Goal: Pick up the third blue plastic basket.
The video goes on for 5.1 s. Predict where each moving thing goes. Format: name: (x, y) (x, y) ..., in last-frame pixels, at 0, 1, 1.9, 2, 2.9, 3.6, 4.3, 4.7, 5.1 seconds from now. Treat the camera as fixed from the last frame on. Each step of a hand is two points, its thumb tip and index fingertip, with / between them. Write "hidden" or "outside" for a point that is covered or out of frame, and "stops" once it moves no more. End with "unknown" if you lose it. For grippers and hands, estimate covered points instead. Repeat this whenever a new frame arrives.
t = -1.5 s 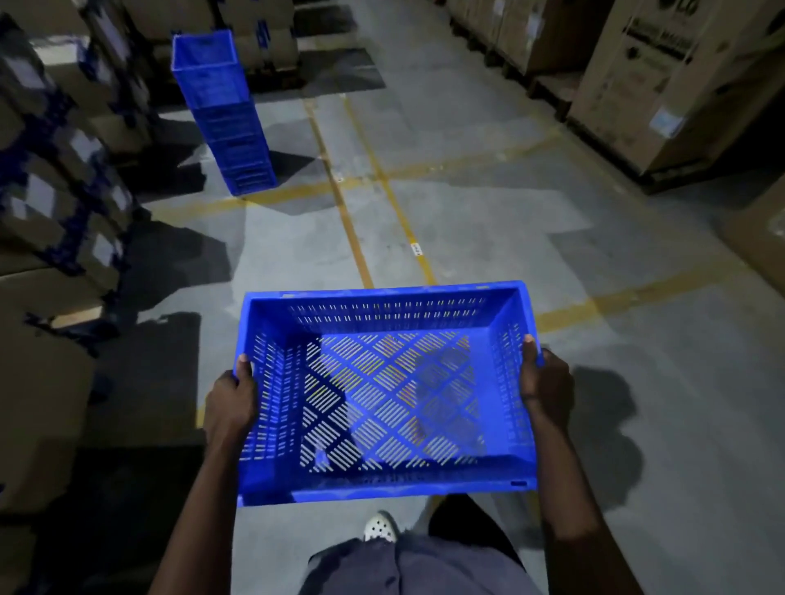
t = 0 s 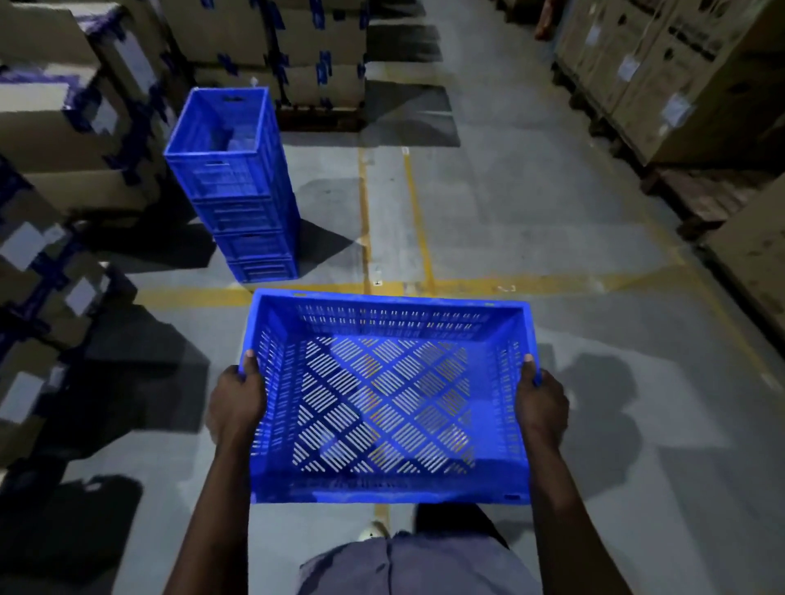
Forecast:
blue plastic basket: (389, 396) (344, 143) (294, 90) (287, 90) (235, 92) (219, 96) stops
left hand: (250, 343)/(251, 378) (241, 123)/(241, 159) (211, 94)/(223, 135) (208, 98)/(220, 138) (193, 117)/(215, 148) (195, 120)/(213, 147) (180, 116)/(196, 144) (176, 114)/(190, 140) (159, 118)/(173, 146)
right hand: (533, 353)/(528, 376) (411, 85)/(420, 101) (312, 32)/(320, 46) (299, 32)/(307, 45) (209, 37)/(217, 49) (179, 47)/(187, 57) (189, 52)/(198, 61) (189, 50)/(198, 59) (202, 52)/(210, 59)

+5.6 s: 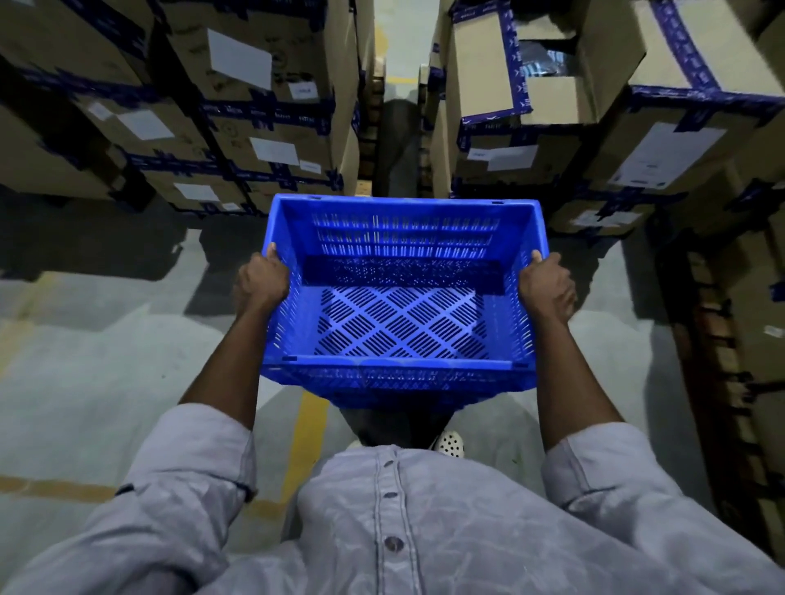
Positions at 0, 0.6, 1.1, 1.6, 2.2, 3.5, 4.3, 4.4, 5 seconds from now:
left hand: (271, 240)/(259, 263) (278, 233)/(267, 261) (274, 230)/(263, 257) (282, 255)/(261, 265) (292, 281)/(253, 267) (304, 285)/(263, 281) (312, 295)/(260, 283) (313, 296)/(262, 284) (319, 293)/(284, 237)
right hand: (539, 249)/(548, 266) (540, 242)/(549, 260) (538, 251)/(547, 265) (530, 257)/(550, 268) (521, 295)/(560, 278) (540, 283)/(555, 275) (545, 285)/(561, 271) (548, 281)/(562, 275) (542, 262)/(557, 270)

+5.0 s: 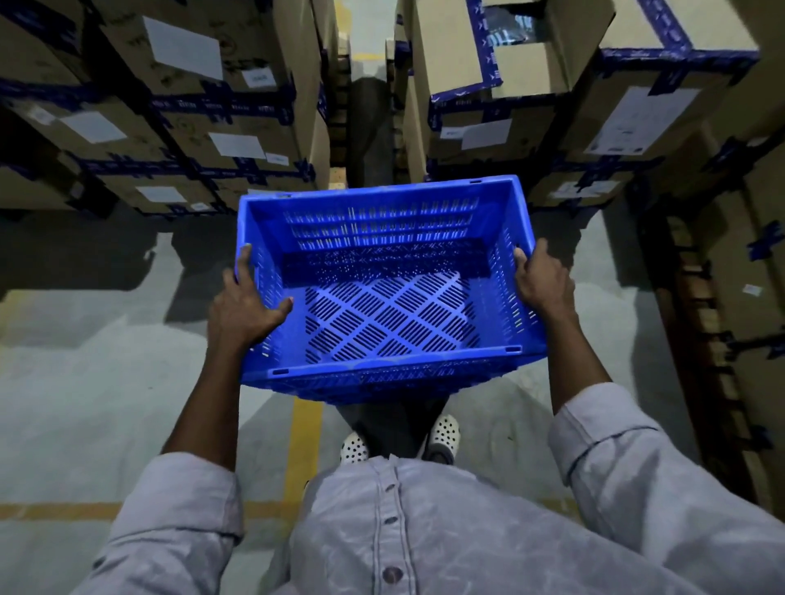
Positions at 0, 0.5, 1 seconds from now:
left hand: (292, 297)/(248, 242) (285, 290)/(242, 254) (420, 340)/(391, 337)
right hand: (521, 246)/(537, 253) (518, 238)/(538, 245) (397, 198)/(394, 167)

